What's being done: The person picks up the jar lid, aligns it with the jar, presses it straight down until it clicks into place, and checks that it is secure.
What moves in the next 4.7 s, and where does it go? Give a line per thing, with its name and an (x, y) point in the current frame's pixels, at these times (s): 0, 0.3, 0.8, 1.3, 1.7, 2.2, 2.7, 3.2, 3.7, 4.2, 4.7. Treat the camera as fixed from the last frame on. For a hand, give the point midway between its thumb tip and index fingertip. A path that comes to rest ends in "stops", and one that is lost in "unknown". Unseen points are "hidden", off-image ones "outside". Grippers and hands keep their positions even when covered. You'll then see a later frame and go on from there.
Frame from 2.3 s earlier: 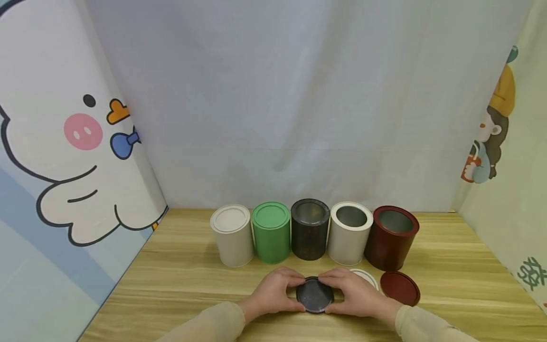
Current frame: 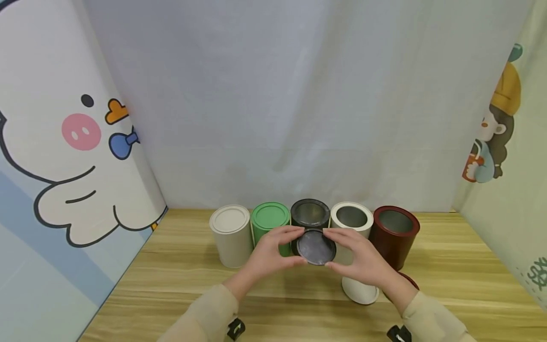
black round lid: (316, 247) (315, 238) (314, 222) (312, 210) stops
left hand: (301, 242) (299, 233) (299, 218) (299, 208) stops
right hand: (319, 244) (318, 235) (317, 219) (316, 209) stops

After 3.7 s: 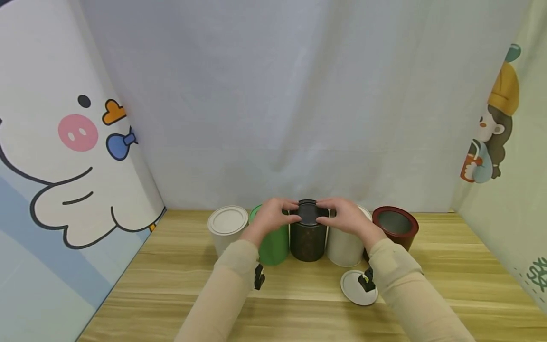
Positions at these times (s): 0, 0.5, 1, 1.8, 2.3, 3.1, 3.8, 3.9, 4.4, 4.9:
left hand: (295, 209) (296, 210) (296, 210) (296, 210) (296, 210) (297, 210) (310, 217) (315, 220) (330, 243) (336, 262)
right hand: (311, 209) (311, 210) (311, 210) (310, 210) (311, 209) (311, 209) (328, 219) (333, 222) (354, 243) (359, 262)

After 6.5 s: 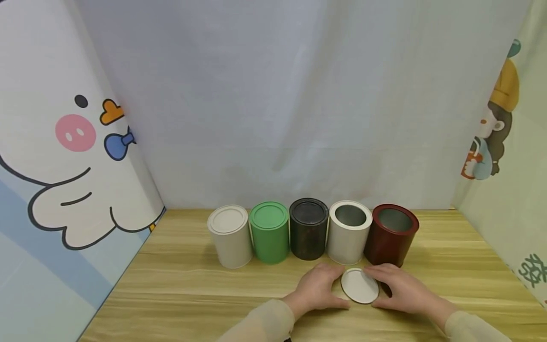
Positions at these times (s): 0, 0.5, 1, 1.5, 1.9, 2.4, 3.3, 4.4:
white round lid: (360, 286) (356, 287) (355, 287) (360, 262) (361, 245) (358, 224) (356, 212) (351, 212)
left hand: (340, 282) (337, 279) (337, 278) (340, 254) (340, 238) (339, 219) (338, 209) (336, 214)
right hand: (357, 280) (354, 282) (353, 281) (358, 260) (360, 243) (357, 223) (356, 211) (353, 211)

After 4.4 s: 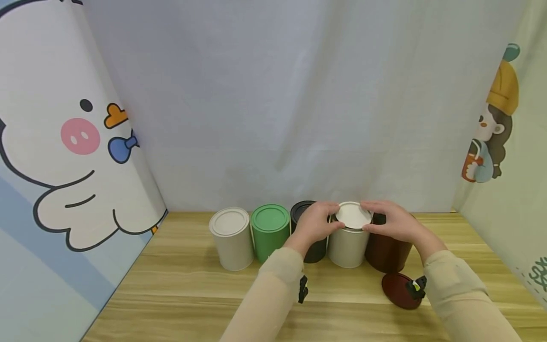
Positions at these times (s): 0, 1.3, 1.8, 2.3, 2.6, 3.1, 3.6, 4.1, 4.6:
left hand: (337, 216) (335, 214) (336, 215) (336, 215) (334, 221) (346, 221) (363, 243) (374, 269) (376, 285)
right hand: (353, 213) (349, 215) (349, 215) (349, 215) (350, 214) (366, 221) (390, 239) (407, 258) (402, 276)

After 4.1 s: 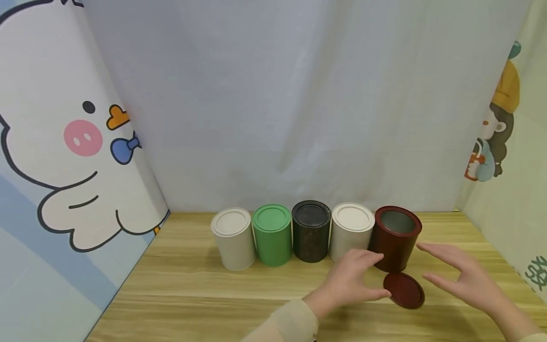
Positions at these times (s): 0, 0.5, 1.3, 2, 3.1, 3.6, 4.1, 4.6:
dark red round lid: (403, 290) (403, 290) (404, 290) (403, 293) (396, 296) (404, 286) (405, 270) (402, 249)
left hand: (376, 268) (378, 284) (383, 286) (384, 289) (374, 284) (379, 276) (379, 259) (377, 240)
right hand: (409, 257) (404, 276) (396, 282) (396, 284) (392, 288) (400, 280) (402, 266) (397, 247)

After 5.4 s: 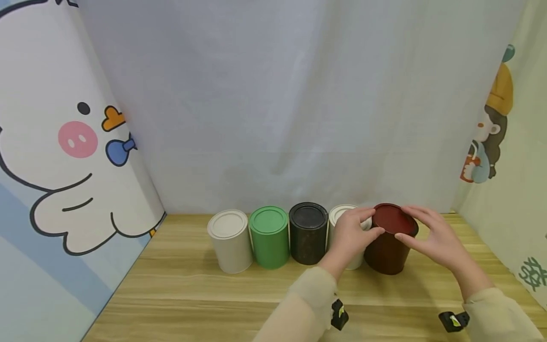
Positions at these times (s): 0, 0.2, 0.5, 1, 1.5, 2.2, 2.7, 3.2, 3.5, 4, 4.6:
left hand: (370, 216) (369, 215) (371, 220) (373, 228) (375, 230) (378, 236) stops

